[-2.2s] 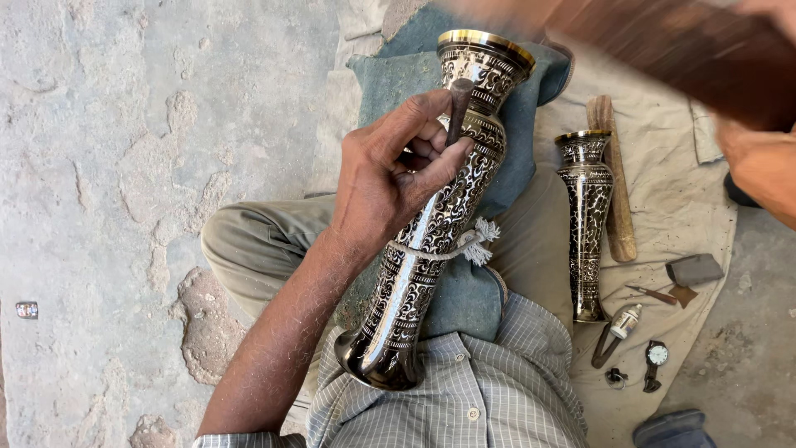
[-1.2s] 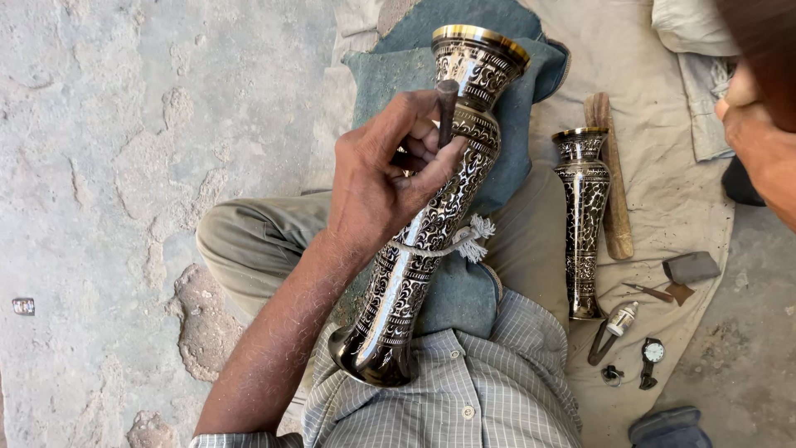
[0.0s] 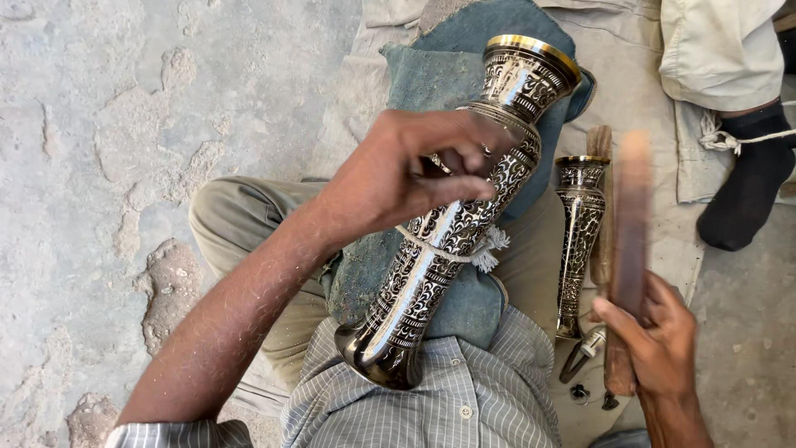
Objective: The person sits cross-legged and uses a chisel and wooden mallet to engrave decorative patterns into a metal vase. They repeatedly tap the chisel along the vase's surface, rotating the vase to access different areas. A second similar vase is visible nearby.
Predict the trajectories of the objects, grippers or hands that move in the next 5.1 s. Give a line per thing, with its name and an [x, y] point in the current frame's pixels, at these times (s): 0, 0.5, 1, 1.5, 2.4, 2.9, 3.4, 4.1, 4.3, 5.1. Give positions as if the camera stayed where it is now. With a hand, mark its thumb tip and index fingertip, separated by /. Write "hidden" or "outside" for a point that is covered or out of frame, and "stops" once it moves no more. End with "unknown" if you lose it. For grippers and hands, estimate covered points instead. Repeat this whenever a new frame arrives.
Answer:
small metal chisel: [488, 152] [527, 198] [532, 196] [528, 185] [525, 178] [517, 178] [525, 180] [509, 186] [489, 114] [512, 173]
dark wooden mallet stick: [629, 261] [764, 284] [746, 265] [744, 249] [685, 248] [691, 243] [724, 236] [657, 274] [732, 277] [653, 190]
left hand: [491, 195]/[505, 151] [510, 221]/[551, 178] [510, 225]/[559, 177] [513, 215]/[554, 167] [510, 206]/[548, 157] [503, 206]/[534, 158] [505, 208]/[538, 157] [503, 206]/[534, 171] [492, 164]/[500, 109] [502, 202]/[522, 154]
right hand: [601, 300]/[615, 270] [656, 323]/[680, 317] [687, 316]/[713, 326] [705, 314]/[730, 317] [703, 305]/[726, 296] [707, 310]/[741, 313] [691, 306]/[728, 290] [621, 327]/[642, 311] [657, 320]/[680, 305] [687, 252]/[690, 248]

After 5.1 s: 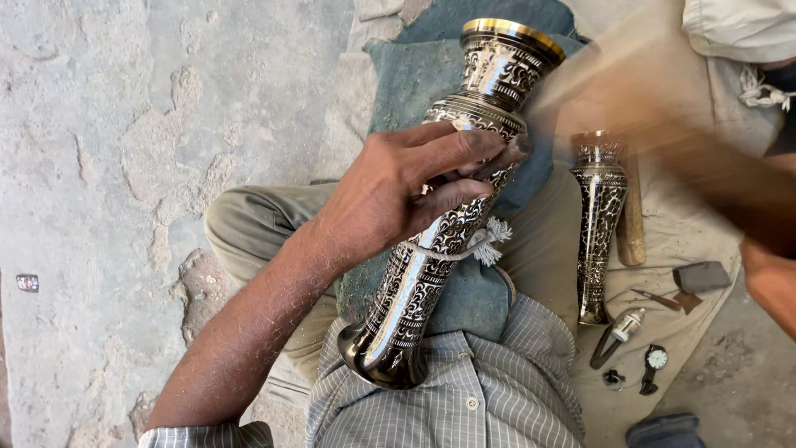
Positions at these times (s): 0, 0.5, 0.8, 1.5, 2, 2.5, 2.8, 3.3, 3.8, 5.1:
small metal chisel: [498, 162] [493, 155] [482, 160] [471, 160] [466, 169] [476, 158] [481, 173] [490, 175] [507, 172] [350, 240]
dark wooden mallet stick: [684, 156] [747, 123] [723, 130] [656, 152] [610, 183] [719, 137] [636, 169] [630, 189] [734, 185] [559, 306]
left hand: [490, 193]/[507, 140] [485, 192]/[501, 139] [477, 192]/[487, 140] [464, 193]/[478, 135] [465, 194]/[479, 137] [469, 194]/[480, 144] [476, 199]/[490, 160] [489, 204]/[504, 167] [494, 202]/[518, 146] [377, 258]/[361, 230]

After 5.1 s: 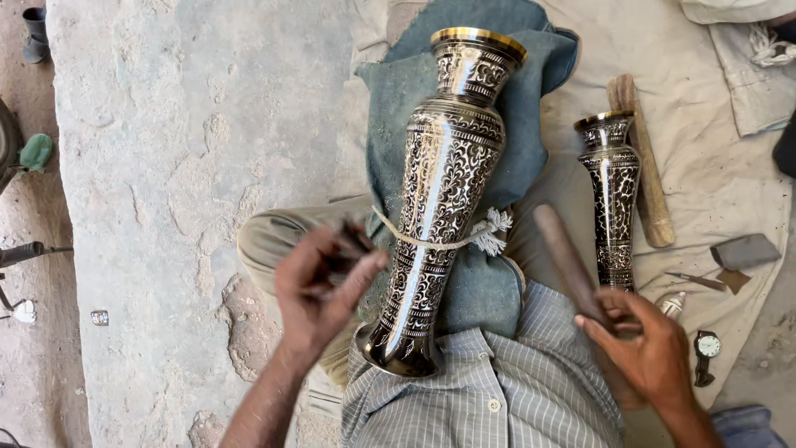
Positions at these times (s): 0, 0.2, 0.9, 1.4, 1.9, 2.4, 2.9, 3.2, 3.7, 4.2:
large engraved metal vase: [438, 205] [438, 205] [448, 209] [455, 212] [450, 211] [443, 212] stops
small metal chisel: [357, 241] [386, 305] [335, 266] [334, 281] [336, 285] [471, 417] [436, 253] [430, 241] [431, 296] [379, 250]
dark wooden mallet stick: [582, 292] [542, 293] [544, 292] [544, 292] [544, 292] [548, 303] [684, 402] [580, 272] [488, 136] [540, 234]
knotted white rope loop: [438, 246] [438, 246] [438, 246] [438, 246] [438, 246] [438, 246] [438, 246] [456, 246] [447, 301] [430, 300]
left hand: [384, 256]/[365, 231] [412, 317]/[384, 292] [355, 265]/[346, 259] [367, 286]/[360, 283] [368, 290]/[358, 286] [477, 428]/[480, 407] [413, 273]/[429, 239] [415, 262]/[427, 233] [401, 312]/[430, 289] [400, 273]/[392, 256]
right hand: [587, 319]/[607, 291] [542, 336]/[538, 321] [438, 343]/[465, 263] [430, 345]/[441, 262] [443, 339]/[460, 267] [549, 325]/[553, 299] [682, 361]/[700, 342] [545, 310]/[552, 289] [454, 222]/[500, 178] [507, 290]/[531, 268]

